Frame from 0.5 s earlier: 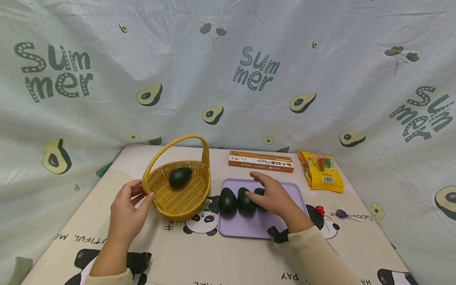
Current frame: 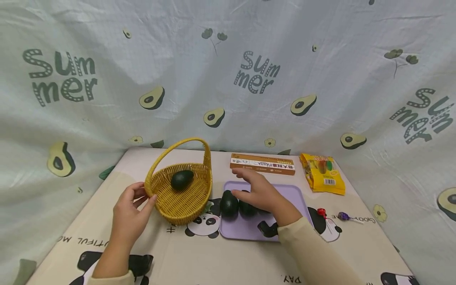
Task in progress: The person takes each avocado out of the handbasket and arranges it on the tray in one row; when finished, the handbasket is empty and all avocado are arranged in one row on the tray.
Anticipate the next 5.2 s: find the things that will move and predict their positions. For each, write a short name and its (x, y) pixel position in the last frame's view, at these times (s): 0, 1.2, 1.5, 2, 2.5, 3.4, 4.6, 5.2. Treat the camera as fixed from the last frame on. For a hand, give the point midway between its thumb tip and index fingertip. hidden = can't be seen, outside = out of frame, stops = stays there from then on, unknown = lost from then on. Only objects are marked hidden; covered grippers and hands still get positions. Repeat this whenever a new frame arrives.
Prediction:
right hand: (229, 182) (191, 171) (187, 172) (181, 171) (180, 173) (172, 181) (176, 180) (178, 174)

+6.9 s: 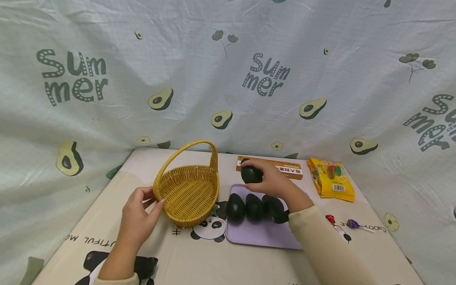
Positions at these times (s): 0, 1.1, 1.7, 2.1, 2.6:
dark green avocado: (252, 174) (289, 189) (293, 201) (293, 208) (294, 209)
right hand: (240, 177) (279, 187) (287, 200) (287, 207) (286, 208)

